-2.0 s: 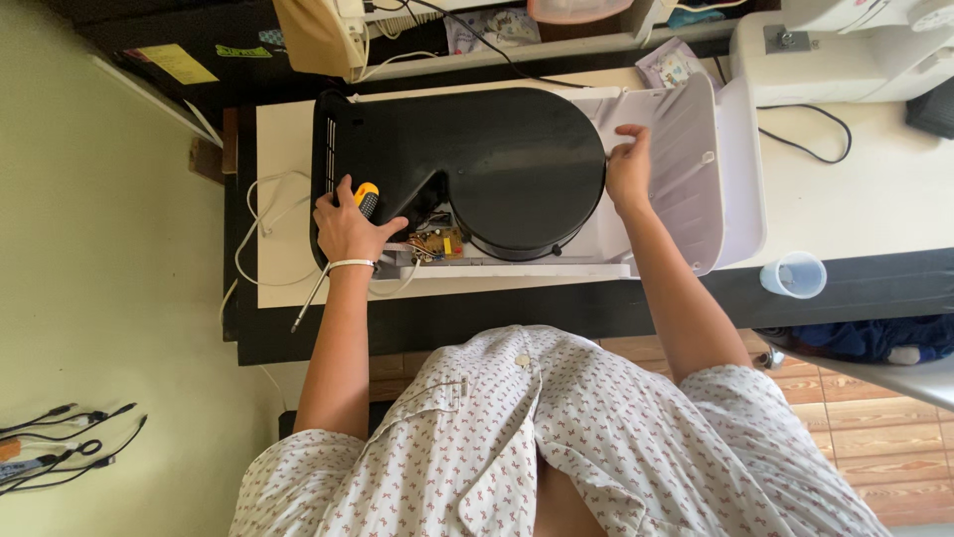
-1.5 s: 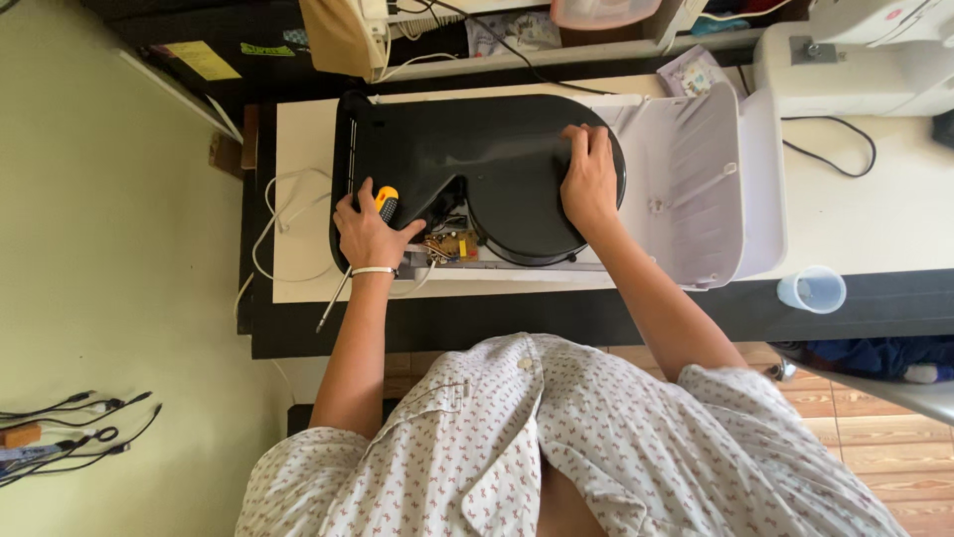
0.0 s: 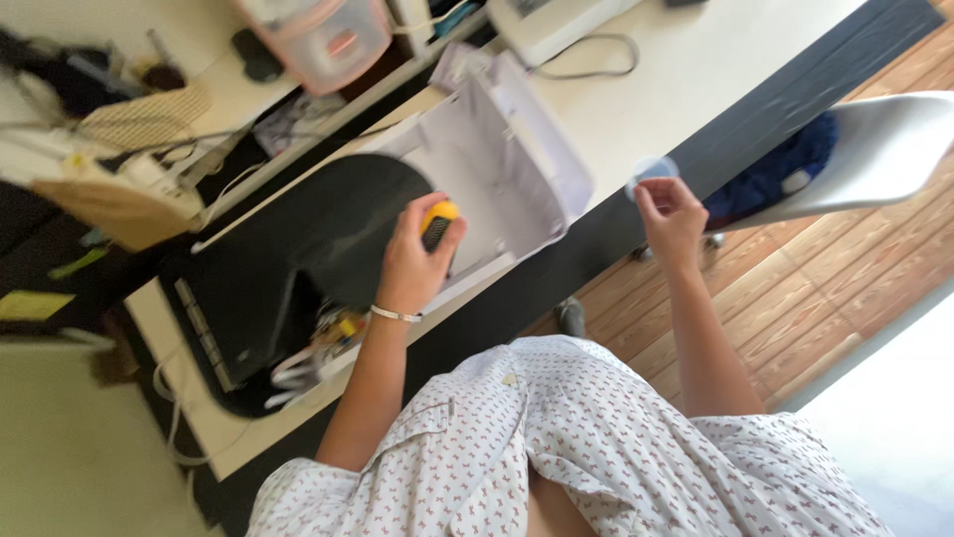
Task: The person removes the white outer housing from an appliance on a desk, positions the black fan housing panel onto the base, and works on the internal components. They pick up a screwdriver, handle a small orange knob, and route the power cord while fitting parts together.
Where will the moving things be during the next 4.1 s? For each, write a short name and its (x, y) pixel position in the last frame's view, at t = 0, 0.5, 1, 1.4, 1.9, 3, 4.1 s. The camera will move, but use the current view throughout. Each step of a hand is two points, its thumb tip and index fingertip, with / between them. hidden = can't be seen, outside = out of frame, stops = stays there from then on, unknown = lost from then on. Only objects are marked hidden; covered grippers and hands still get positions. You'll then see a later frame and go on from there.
yellow and black screwdriver: (435, 230) (631, 118) (598, 107) (580, 126) (542, 142) (400, 181) (362, 159)
left hand: (463, 224)/(437, 195) (660, 102)/(655, 96) (622, 94)/(613, 88) (604, 110)/(591, 103) (561, 124)/(551, 113) (391, 172)/(371, 137) (356, 147)/(317, 119)
right hand: (639, 186)/(643, 184) (634, 201)/(633, 196) (606, 230)/(607, 231) (617, 216)/(616, 218) (640, 203)/(637, 205) (577, 195)/(565, 183) (455, 210)/(459, 194)

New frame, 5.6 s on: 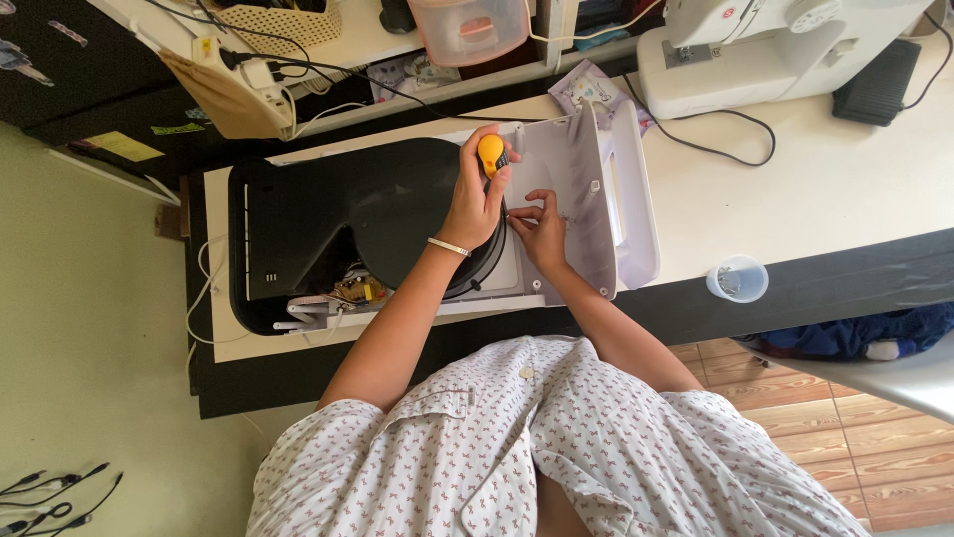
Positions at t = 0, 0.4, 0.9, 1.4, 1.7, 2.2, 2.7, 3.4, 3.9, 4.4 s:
yellow and black screwdriver: (493, 161) (496, 163) (496, 158) (502, 157) (504, 151) (505, 155) (501, 161) (512, 168) (514, 170) (498, 154)
left hand: (509, 168)/(495, 130) (512, 166)/(501, 145) (504, 163)/(511, 129) (527, 157)/(507, 124) (512, 163)/(516, 121) (513, 171)/(518, 128) (522, 170)/(512, 121) (535, 187)/(517, 140) (511, 178)/(523, 148) (504, 155)/(499, 128)
right hand: (508, 217)/(529, 197) (508, 218)/(524, 198) (520, 203)/(520, 167) (504, 185)/(520, 164) (514, 179)/(511, 128) (497, 181)/(508, 123) (501, 182)/(515, 160) (497, 179)/(519, 157) (511, 197)/(512, 163) (508, 186)/(497, 142)

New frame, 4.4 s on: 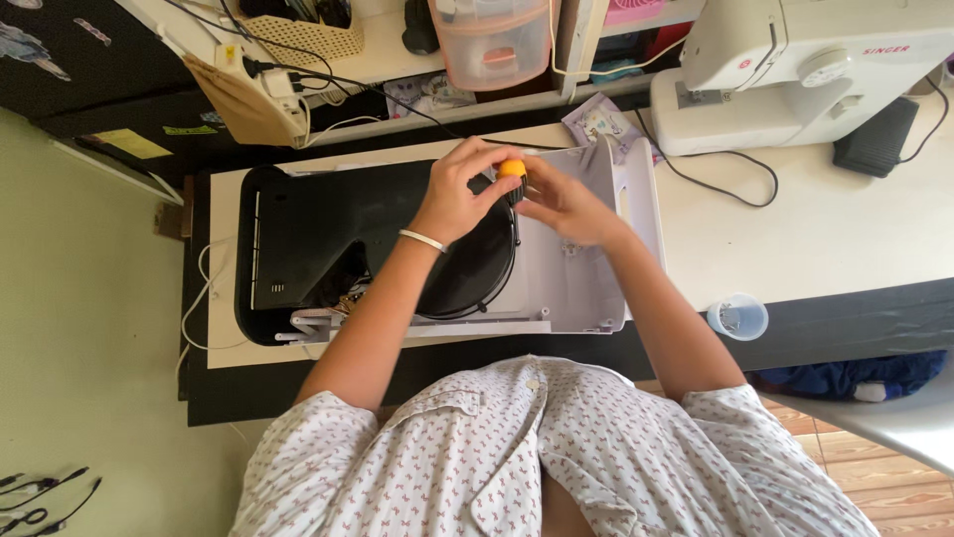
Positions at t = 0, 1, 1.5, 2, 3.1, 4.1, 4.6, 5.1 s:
yellow and black screwdriver: (511, 178) (516, 195) (511, 187) (510, 208) (516, 200) (525, 193) (524, 197) (551, 200)
left hand: (517, 179)/(514, 153) (518, 212)/(542, 171) (540, 186)/(513, 167) (514, 230)/(539, 198) (538, 216)/(530, 202) (555, 200)/(539, 178) (547, 211)/(536, 193) (560, 214)/(558, 193)
right hand: (519, 210)/(510, 165) (515, 216)/(519, 182) (507, 193)/(532, 186) (525, 229)/(505, 171) (505, 210)/(512, 186) (545, 189)/(549, 179) (541, 188)/(551, 176) (571, 194)/(565, 175)

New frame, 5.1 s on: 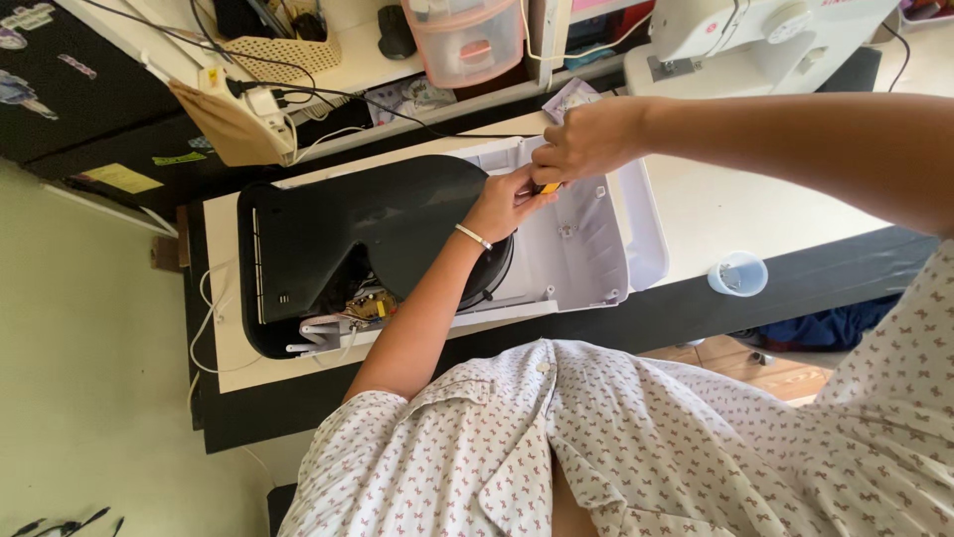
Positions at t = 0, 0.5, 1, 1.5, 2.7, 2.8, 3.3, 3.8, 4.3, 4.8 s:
yellow and black screwdriver: (543, 186) (517, 192) (536, 193) (529, 200) (511, 197) (510, 198) (516, 191) (514, 198) (506, 173) (497, 178)
left hand: (552, 200)/(548, 180) (549, 197)/(529, 181) (549, 203)/(544, 189) (549, 203)/(540, 191) (538, 199)/(524, 185) (538, 199)/(522, 185) (531, 195)/(524, 179) (535, 208)/(520, 198) (524, 194)/(526, 185) (509, 199)/(503, 178)
right hand: (562, 177)/(553, 159) (513, 200)/(544, 186) (558, 178)/(553, 165) (518, 187)/(559, 195) (530, 193)/(507, 176) (530, 185)/(503, 176) (533, 185)/(530, 185) (529, 192)/(525, 174) (504, 188)/(540, 165) (504, 196)/(481, 178)

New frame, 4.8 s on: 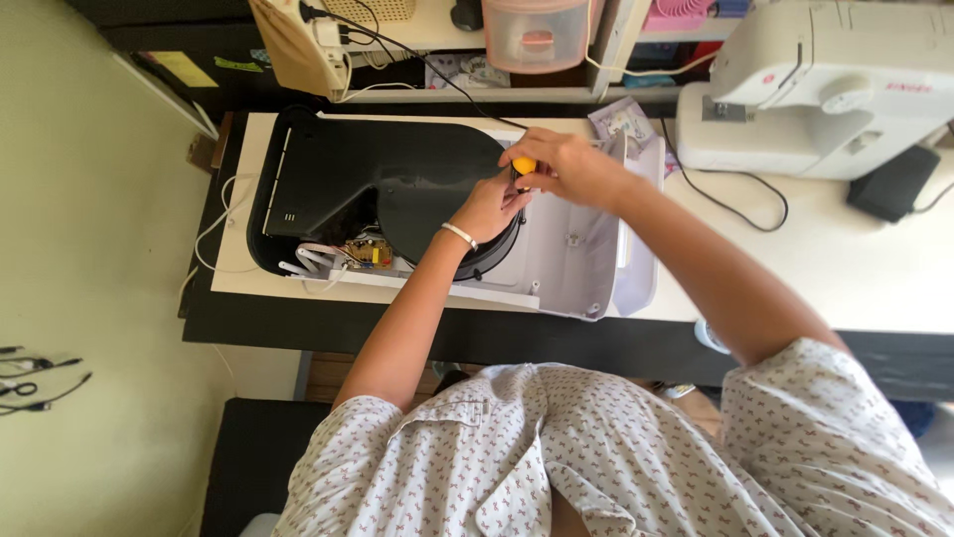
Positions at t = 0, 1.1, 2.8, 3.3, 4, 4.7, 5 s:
yellow and black screwdriver: (522, 170) (574, 179) (582, 138) (547, 168) (539, 173) (538, 203) (538, 201)
left hand: (529, 195)/(530, 173) (8, 188)/outside unknown
right hand: (521, 188)/(505, 163) (562, 184)/(566, 155) (571, 139)/(570, 115) (550, 180)/(546, 139) (536, 187)/(559, 157) (544, 222)/(550, 195) (539, 219)/(550, 192)

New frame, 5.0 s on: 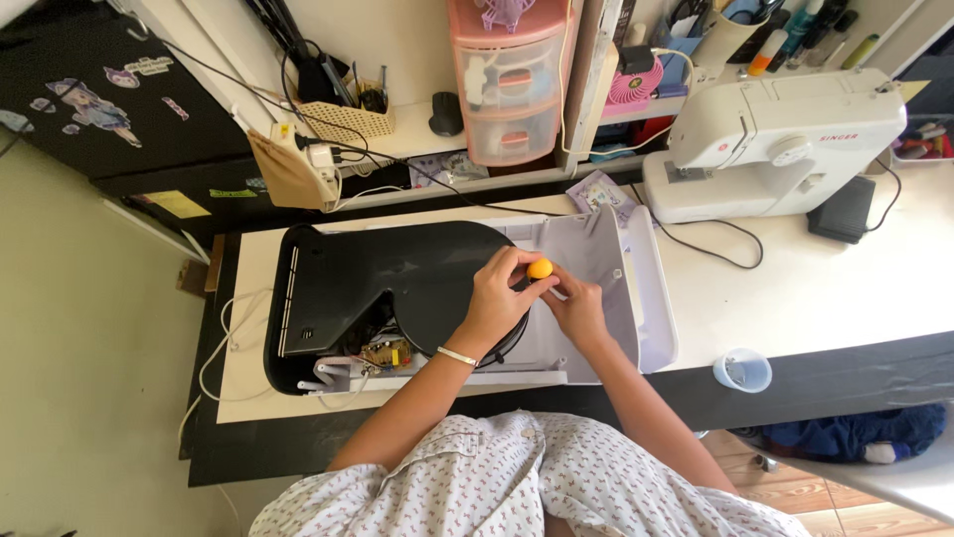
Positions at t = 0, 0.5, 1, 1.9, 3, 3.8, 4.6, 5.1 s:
yellow and black screwdriver: (538, 272) (539, 273) (445, 200) (321, 269) (390, 280) (316, 332) (321, 344) (322, 332)
left hand: (554, 279)/(538, 258) (552, 284)/(546, 249) (454, 208)/(440, 181) (332, 260)/(320, 251) (419, 285)/(369, 249) (342, 326)/(319, 322) (346, 334)/(339, 353) (346, 325)/(339, 343)
right hand: (539, 287)/(545, 260) (538, 287)/(548, 262) (575, 265)/(577, 243) (428, 291)/(432, 249) (425, 275)/(422, 241) (351, 292)/(352, 270) (383, 288)/(367, 259) (374, 259)/(379, 226)

